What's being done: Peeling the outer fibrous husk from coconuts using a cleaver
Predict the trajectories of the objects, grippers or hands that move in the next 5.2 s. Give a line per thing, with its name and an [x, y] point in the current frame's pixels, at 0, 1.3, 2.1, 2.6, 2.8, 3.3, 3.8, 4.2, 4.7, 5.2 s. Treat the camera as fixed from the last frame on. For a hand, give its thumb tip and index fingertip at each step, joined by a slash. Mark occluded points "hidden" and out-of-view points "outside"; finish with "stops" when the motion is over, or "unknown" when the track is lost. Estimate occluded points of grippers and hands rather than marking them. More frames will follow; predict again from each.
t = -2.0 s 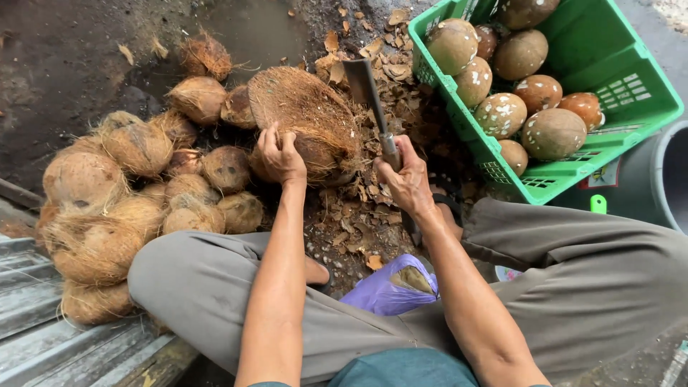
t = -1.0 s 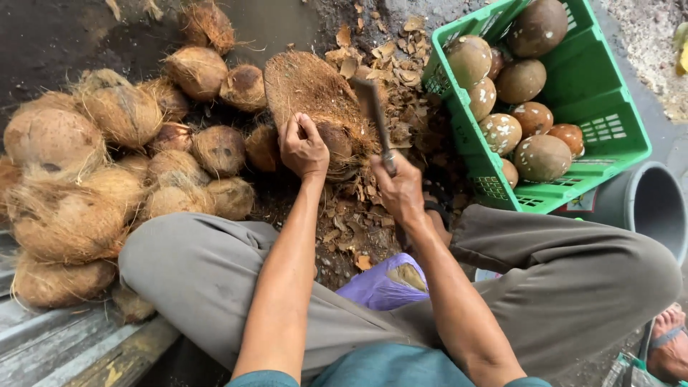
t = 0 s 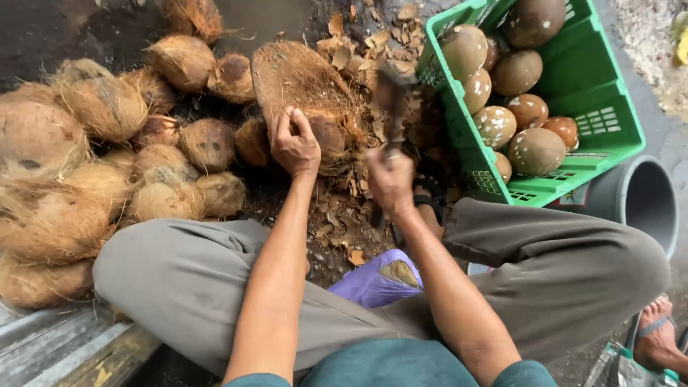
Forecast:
long-handled cleaver: [392, 143] [411, 140] [368, 148] [394, 139] [358, 168] [359, 166] [389, 141] [387, 144] [389, 150] [354, 175]
brown fibrous coconut: [320, 138] [312, 145] [314, 143] [315, 141] [316, 145] [309, 138] [307, 138] [309, 138] [309, 142] [303, 137]
left hand: [295, 110]/[294, 106] [292, 115]/[285, 117] [287, 116]/[285, 119] [284, 117]/[284, 122] [286, 116]/[285, 120] [283, 102]/[283, 108] [280, 107]/[280, 114] [286, 112]/[285, 116] [291, 115]/[288, 115] [294, 115]/[276, 113]
right hand: [366, 151]/[370, 174] [381, 148]/[384, 174] [355, 156]/[361, 174] [365, 151]/[370, 180] [346, 179]/[350, 189] [347, 175]/[353, 188] [362, 151]/[366, 171] [363, 156]/[368, 178] [359, 159]/[365, 180] [343, 187]/[356, 193]

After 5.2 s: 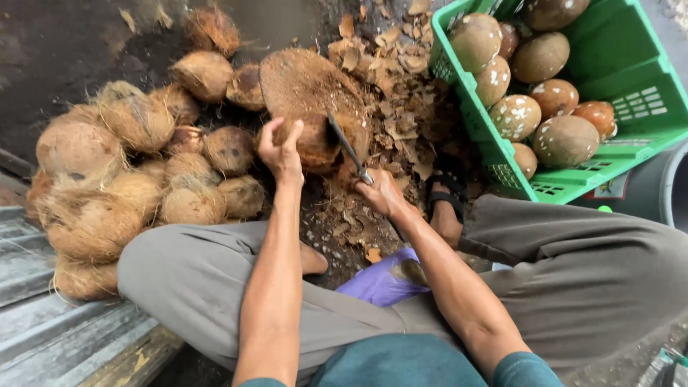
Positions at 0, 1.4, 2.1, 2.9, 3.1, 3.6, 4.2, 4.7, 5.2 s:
long-handled cleaver: [363, 174] [398, 140] [395, 139] [395, 126] [361, 165] [371, 145] [392, 141] stops
brown fibrous coconut: [310, 140] [311, 138] [313, 137] [307, 135] [305, 133] [301, 138] [302, 135] [284, 120] [291, 122]
loose clump of husk fiber: hidden hidden hidden hidden hidden [345, 128] [350, 140] [353, 147] [406, 97]
left hand: [299, 119]/[283, 118] [293, 112]/[288, 111] [297, 113]/[285, 116] [291, 102]/[284, 109] [291, 104]/[282, 110] [285, 109]/[280, 116] [284, 108]/[278, 116] [292, 116]/[263, 99] [298, 119]/[272, 104]
right hand: [353, 187]/[366, 193] [367, 137]/[366, 161] [367, 140]/[365, 163] [365, 130]/[370, 159] [346, 168]/[359, 181] [348, 151]/[359, 169] [315, 165]/[324, 107] [354, 154]/[342, 134] [397, 96]/[374, 101]

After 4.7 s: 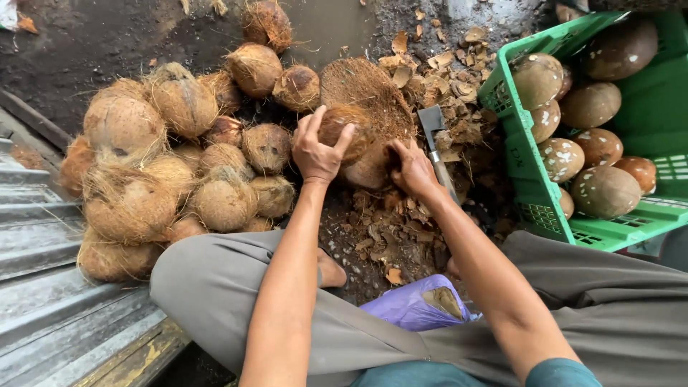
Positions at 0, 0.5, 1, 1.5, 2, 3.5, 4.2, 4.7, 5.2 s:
long-handled cleaver: [436, 161] [436, 161] [436, 161] [434, 174] [464, 143] [447, 169] [414, 183] [448, 162] [439, 165]
brown fibrous coconut: [342, 131] [349, 134] [343, 135] [345, 131] [358, 157] [359, 152] [364, 149] [362, 150] [357, 149]
loose clump of husk fiber: [396, 167] [468, 129] hidden hidden hidden hidden hidden hidden hidden
left hand: [352, 128]/[325, 107] [359, 133]/[332, 113] [357, 133]/[327, 112] [368, 149]/[326, 109] [357, 142]/[342, 109] [367, 120]/[349, 131] [376, 120]/[352, 129] [373, 120]/[350, 129] [365, 119]/[346, 126]
right hand: [395, 174]/[387, 152] [461, 127]/[433, 126] [415, 132]/[432, 112] [431, 197]/[444, 180] [442, 167]/[454, 148] [434, 173]/[428, 188] [402, 182]/[403, 197] [428, 163]/[422, 186] [428, 162]/[423, 175]

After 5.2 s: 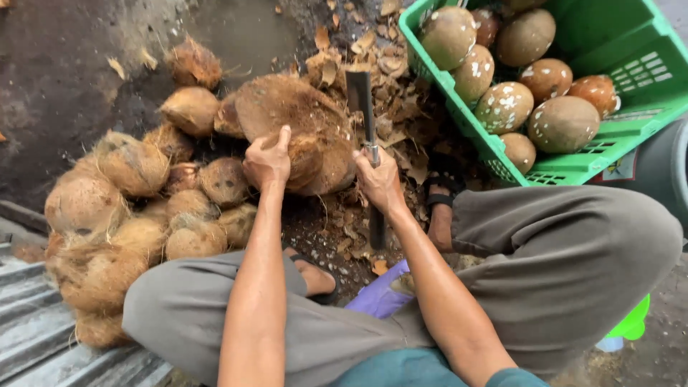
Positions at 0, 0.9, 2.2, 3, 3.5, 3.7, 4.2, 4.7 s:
long-handled cleaver: [372, 151] [408, 140] [377, 153] [358, 178] [368, 158] [364, 161] [369, 151] [367, 155]
brown fibrous coconut: [294, 158] [314, 150] [312, 152] [302, 165] [300, 154] [300, 153] [300, 149] [300, 148]
left hand: [288, 128]/[277, 139] [306, 125]/[300, 140] [311, 127]/[299, 137] [304, 154]/[282, 140] [292, 124]/[284, 133] stops
right hand: [355, 152]/[357, 166] [386, 143]/[383, 164] [364, 156]/[366, 174] [347, 186]/[357, 193] [351, 160]/[354, 180] [348, 167]/[355, 183] [351, 157]/[356, 176] [347, 162]/[350, 182]

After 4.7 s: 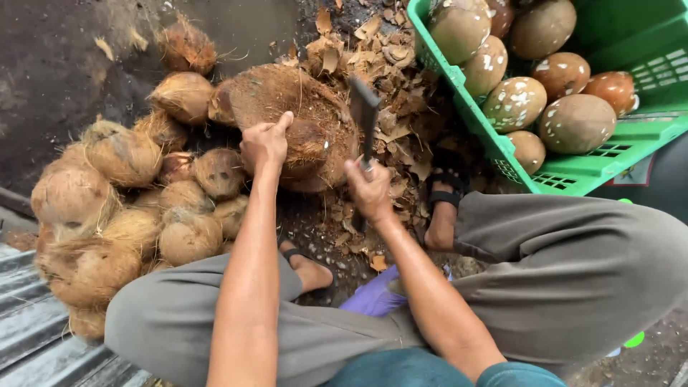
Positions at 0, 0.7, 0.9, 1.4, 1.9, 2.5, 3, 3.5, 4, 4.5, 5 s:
long-handled cleaver: [367, 157] [359, 164] [362, 165] [349, 181] [344, 179] [356, 171] [348, 169] [356, 168] [334, 189] [345, 188] [337, 189]
brown fibrous coconut: [297, 146] [301, 150] [301, 150] [291, 169] [294, 170] [291, 158] [290, 156] [291, 157] [292, 161] [284, 158] [283, 157]
left hand: [292, 119]/[284, 128] [297, 123]/[284, 130] [296, 122]/[284, 130] [274, 154]/[267, 148] [297, 147]/[276, 146] [276, 135]/[265, 145] [272, 133]/[264, 151] [275, 134]/[262, 152] [281, 146]/[241, 142] [302, 163]/[262, 141] [291, 153]/[254, 146]
right hand: [346, 163]/[348, 184] [341, 167]/[350, 182] [344, 171]/[347, 183] [336, 192]/[352, 200] [329, 193]/[342, 201] [336, 177]/[351, 193] [330, 172]/[340, 187] [337, 168]/[339, 187] [319, 191]/[328, 202] [331, 192]/[341, 201] [326, 199]/[334, 206]

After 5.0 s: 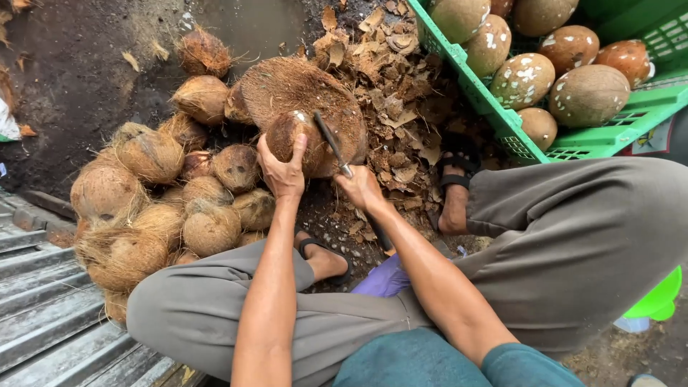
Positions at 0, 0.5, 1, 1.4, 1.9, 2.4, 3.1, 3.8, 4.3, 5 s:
long-handled cleaver: [347, 172] [358, 146] [360, 163] [380, 149] [366, 162] [372, 132] [373, 126] [364, 134] [372, 127] [370, 135]
brown fibrous coconut: [294, 140] [291, 140] [286, 141] [303, 143] [307, 131] [305, 118] [308, 118] stops
left hand: [301, 134]/[266, 132] [292, 132]/[264, 138] [282, 136]/[254, 145] [313, 139]/[282, 117] [316, 101]/[279, 103] [289, 81]/[285, 95] [290, 81]/[284, 91] [289, 81]/[279, 90] [291, 81]/[283, 92] [296, 82]/[286, 96]
right hand: [337, 182]/[345, 188] [338, 146]/[349, 168] [351, 177]/[354, 179] [362, 148]/[369, 154] [350, 161]/[358, 168] [355, 132]/[359, 150] [351, 131]/[352, 159] [345, 137]/[347, 156] [351, 124]/[351, 145] [352, 135]/[356, 154]

